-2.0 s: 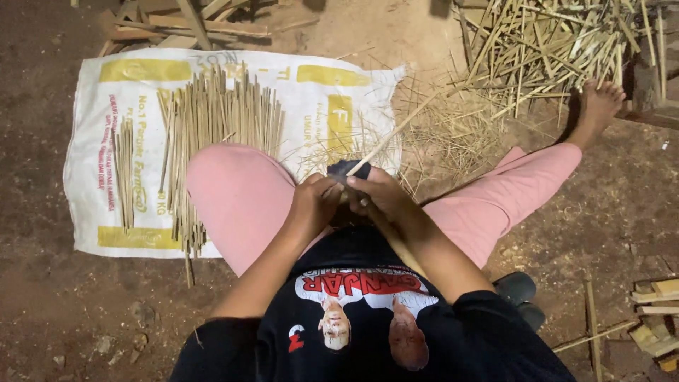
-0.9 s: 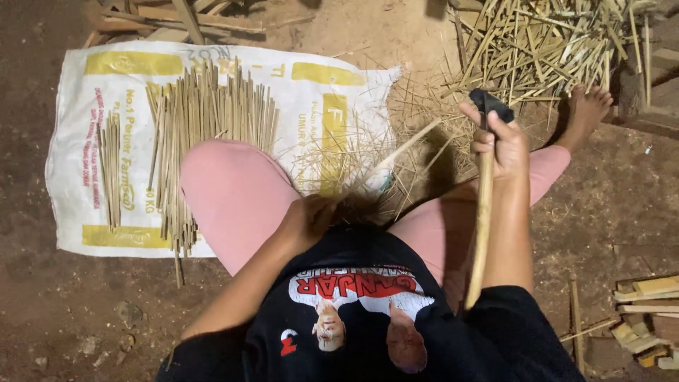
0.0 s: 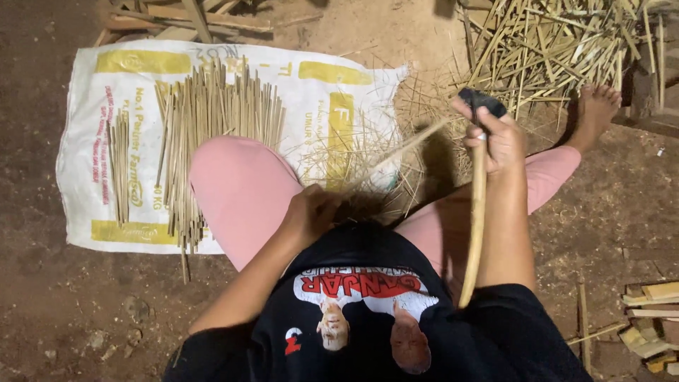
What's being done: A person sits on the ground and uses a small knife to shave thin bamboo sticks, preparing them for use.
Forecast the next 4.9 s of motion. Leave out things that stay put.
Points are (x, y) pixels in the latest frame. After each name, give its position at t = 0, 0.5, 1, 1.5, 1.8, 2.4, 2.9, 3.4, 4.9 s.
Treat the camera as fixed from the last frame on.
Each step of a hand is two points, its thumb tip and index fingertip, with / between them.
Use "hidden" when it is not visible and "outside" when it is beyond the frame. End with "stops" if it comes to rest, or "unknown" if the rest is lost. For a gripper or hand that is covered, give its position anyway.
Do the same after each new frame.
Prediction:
knife with long wooden handle: (478, 196) (461, 209) (436, 221) (405, 239) (487, 196) (491, 203) (485, 206) (466, 214) (421, 246)
left hand: (339, 202)/(339, 202) (342, 203)/(344, 204) (343, 199)/(350, 201) (347, 205)/(351, 216) (345, 215)/(349, 212) (346, 212)/(347, 206) (345, 210)/(345, 210) (350, 206)/(344, 204) (350, 201)/(349, 199)
right hand: (471, 111)/(472, 111) (439, 124)/(449, 133) (390, 146)/(397, 150) (365, 183)/(370, 179) (490, 119)/(477, 117) (486, 117)/(493, 131) (476, 118)/(487, 129) (442, 136)/(442, 130) (379, 172)/(381, 175)

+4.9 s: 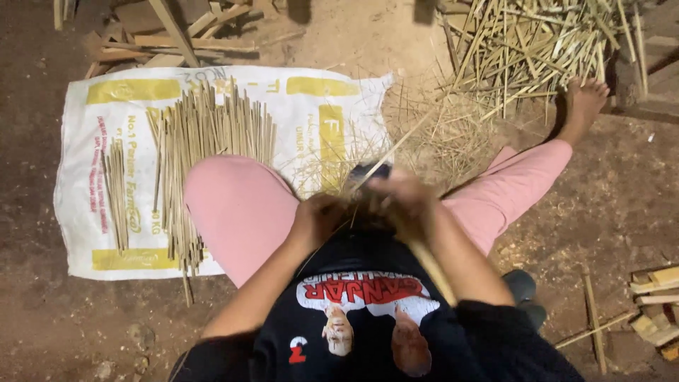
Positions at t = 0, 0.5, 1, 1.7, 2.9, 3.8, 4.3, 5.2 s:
knife with long wooden handle: (416, 244) (397, 240) (391, 233) (443, 231) (471, 212) (446, 224) (438, 240) (401, 233)
thin bamboo stick: (392, 151) (395, 151) (398, 148) (392, 163) (393, 166) (388, 163) (385, 164) (391, 148)
left hand: (344, 205)/(344, 203) (348, 199)/(344, 204) (345, 202)/(337, 207) (345, 202)/(341, 205) (344, 208)/(339, 210) (346, 199)/(342, 202) (341, 201)/(342, 199) (340, 186)/(337, 185)
right hand: (369, 174)/(372, 177) (361, 185)/(359, 180) (363, 187)/(357, 193) (407, 150)/(407, 147) (452, 130)/(455, 129) (418, 148)/(421, 146) (397, 155)/(402, 156) (369, 176)/(356, 166)

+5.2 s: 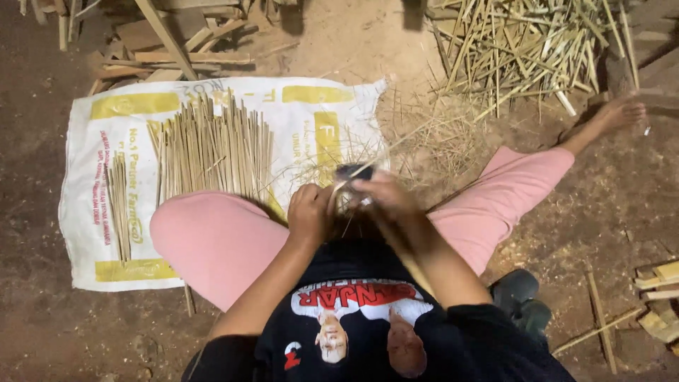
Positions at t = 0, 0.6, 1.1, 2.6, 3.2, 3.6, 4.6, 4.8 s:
knife with long wooden handle: (394, 238) (405, 236) (413, 240) (431, 244) (425, 236) (410, 227) (484, 238) (464, 249)
thin bamboo stick: (382, 156) (376, 158) (381, 170) (333, 181) (327, 180) (337, 183) (428, 158) (445, 153)
pile of fine bamboo shavings: (337, 159) (337, 159) (337, 159) (337, 159) (337, 159) (337, 159) (432, 157) (421, 162)
left hand: (334, 194)/(331, 193) (332, 185)/(331, 191) (363, 191)/(357, 191) (300, 179)/(315, 177) (277, 206)/(282, 190) (294, 211)/(300, 204) (409, 170)/(398, 175) (404, 189)/(397, 193)
right hand: (361, 183)/(348, 174) (353, 174)/(360, 184) (378, 176)/(383, 177) (411, 176)/(421, 178) (405, 174)/(413, 175) (382, 162)/(392, 160) (491, 175)/(493, 173) (469, 184)/(466, 178)

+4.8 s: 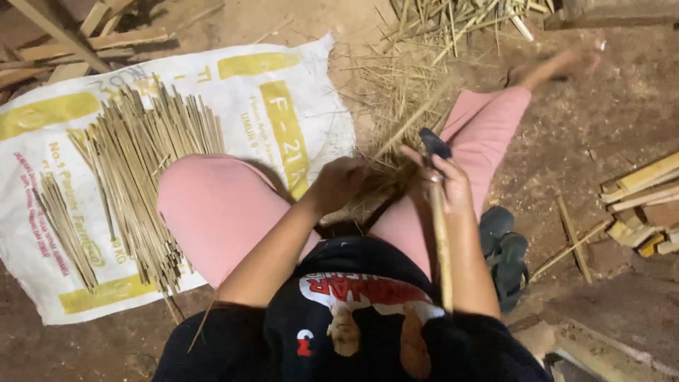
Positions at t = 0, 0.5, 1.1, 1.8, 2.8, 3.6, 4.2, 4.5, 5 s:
knife with long wooden handle: (440, 225) (366, 231) (359, 223) (420, 180) (424, 181) (403, 188) (417, 182) (416, 167) (415, 168)
thin bamboo stick: (406, 126) (345, 141) (320, 150) (331, 149) (336, 146) (375, 83) (341, 140) (346, 122) (348, 131)
left hand: (370, 173)/(364, 177) (309, 193)/(313, 198) (292, 192)/(293, 197) (296, 206)/(295, 216) (290, 213)/(293, 220) (310, 200)/(305, 172) (304, 200)/(308, 198) (307, 189)/(312, 189) (306, 191)/(307, 201)
right hand: (436, 155)/(432, 149) (313, 177)/(316, 183) (304, 176)/(308, 179) (377, 91)/(382, 94) (380, 93)/(385, 95) (373, 108)/(370, 102) (375, 97)/(375, 101) (387, 71)/(387, 63) (390, 76)/(391, 70)

